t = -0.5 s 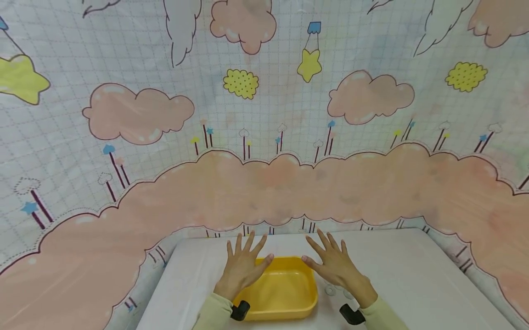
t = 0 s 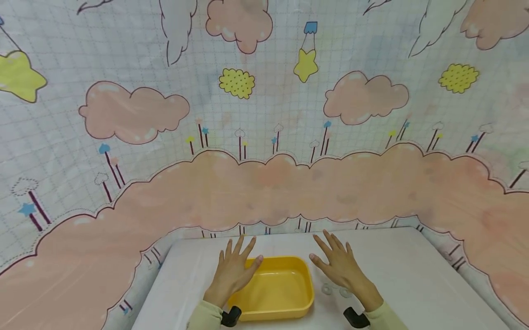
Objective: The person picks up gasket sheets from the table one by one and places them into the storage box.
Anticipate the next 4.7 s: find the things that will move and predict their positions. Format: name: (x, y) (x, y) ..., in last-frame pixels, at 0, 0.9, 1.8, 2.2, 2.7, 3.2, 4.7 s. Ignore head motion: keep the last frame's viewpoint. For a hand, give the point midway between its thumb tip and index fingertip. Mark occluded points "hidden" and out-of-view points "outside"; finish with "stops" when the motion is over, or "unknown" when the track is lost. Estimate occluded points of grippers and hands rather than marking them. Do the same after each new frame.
left hand: (253, 247) (236, 255) (224, 266) (222, 273) (223, 279) stops
right hand: (307, 245) (328, 249) (347, 254) (350, 258) (353, 262) (355, 270) (356, 277)

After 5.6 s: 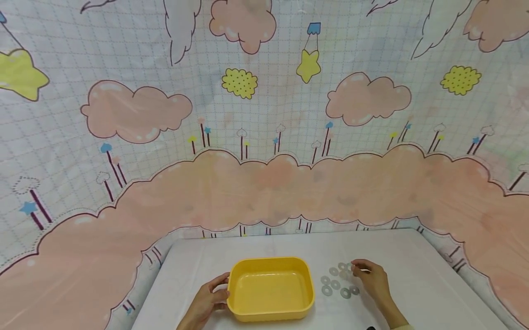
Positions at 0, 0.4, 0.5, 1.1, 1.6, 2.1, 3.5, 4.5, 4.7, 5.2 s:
silver ring gasket: (351, 268) (336, 261) (334, 260) (318, 256) (303, 258) (286, 259) (257, 270) (252, 275) (251, 276) (251, 281)
right hand: (347, 265) (334, 258) (332, 257) (315, 252) (300, 253) (283, 255) (254, 267) (248, 271) stops

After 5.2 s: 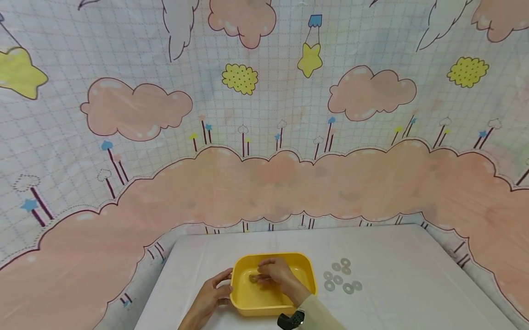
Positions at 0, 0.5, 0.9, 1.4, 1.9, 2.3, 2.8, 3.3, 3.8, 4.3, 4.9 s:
right hand: (253, 268) (259, 262) (266, 259) (275, 258) (288, 256) (301, 254) (318, 251) (332, 250) (340, 251) (344, 253) (345, 257)

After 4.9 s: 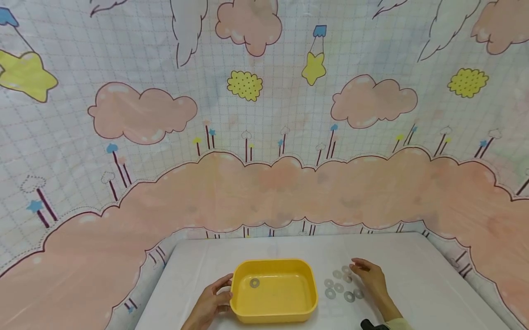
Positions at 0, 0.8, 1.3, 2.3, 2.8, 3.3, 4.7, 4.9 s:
silver ring gasket: (346, 270) (346, 270) (347, 272) (349, 268) (348, 269) (348, 265) (328, 256) (323, 256)
right hand: (346, 262) (343, 266) (344, 270) (344, 266) (345, 264) (345, 262) (324, 251) (319, 251)

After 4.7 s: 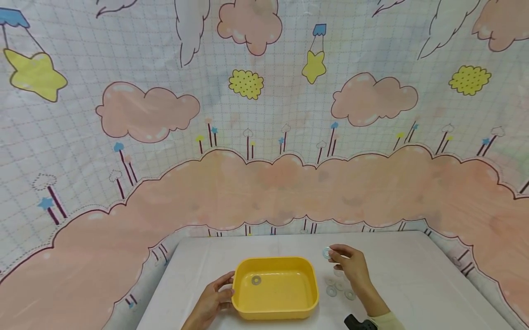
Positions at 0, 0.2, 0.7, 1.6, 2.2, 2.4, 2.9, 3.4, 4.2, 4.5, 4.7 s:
silver ring gasket: (327, 253) (322, 252) (312, 252) (290, 260) (275, 268) (270, 269) (263, 272) (258, 278) (253, 290) stops
right hand: (324, 248) (319, 248) (308, 248) (286, 256) (272, 264) (267, 265) (260, 270) (255, 275) (250, 279) (257, 273) (261, 269)

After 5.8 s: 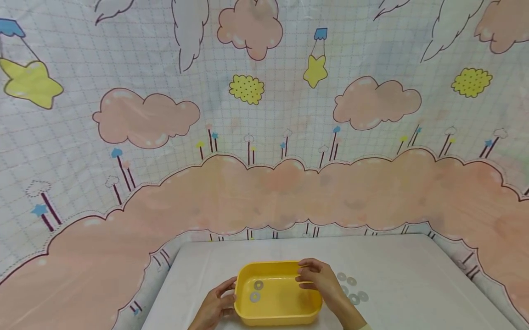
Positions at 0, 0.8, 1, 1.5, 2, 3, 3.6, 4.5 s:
right hand: (293, 267) (320, 267) (327, 268) (339, 268) (347, 273) (346, 278) (345, 281) (348, 276)

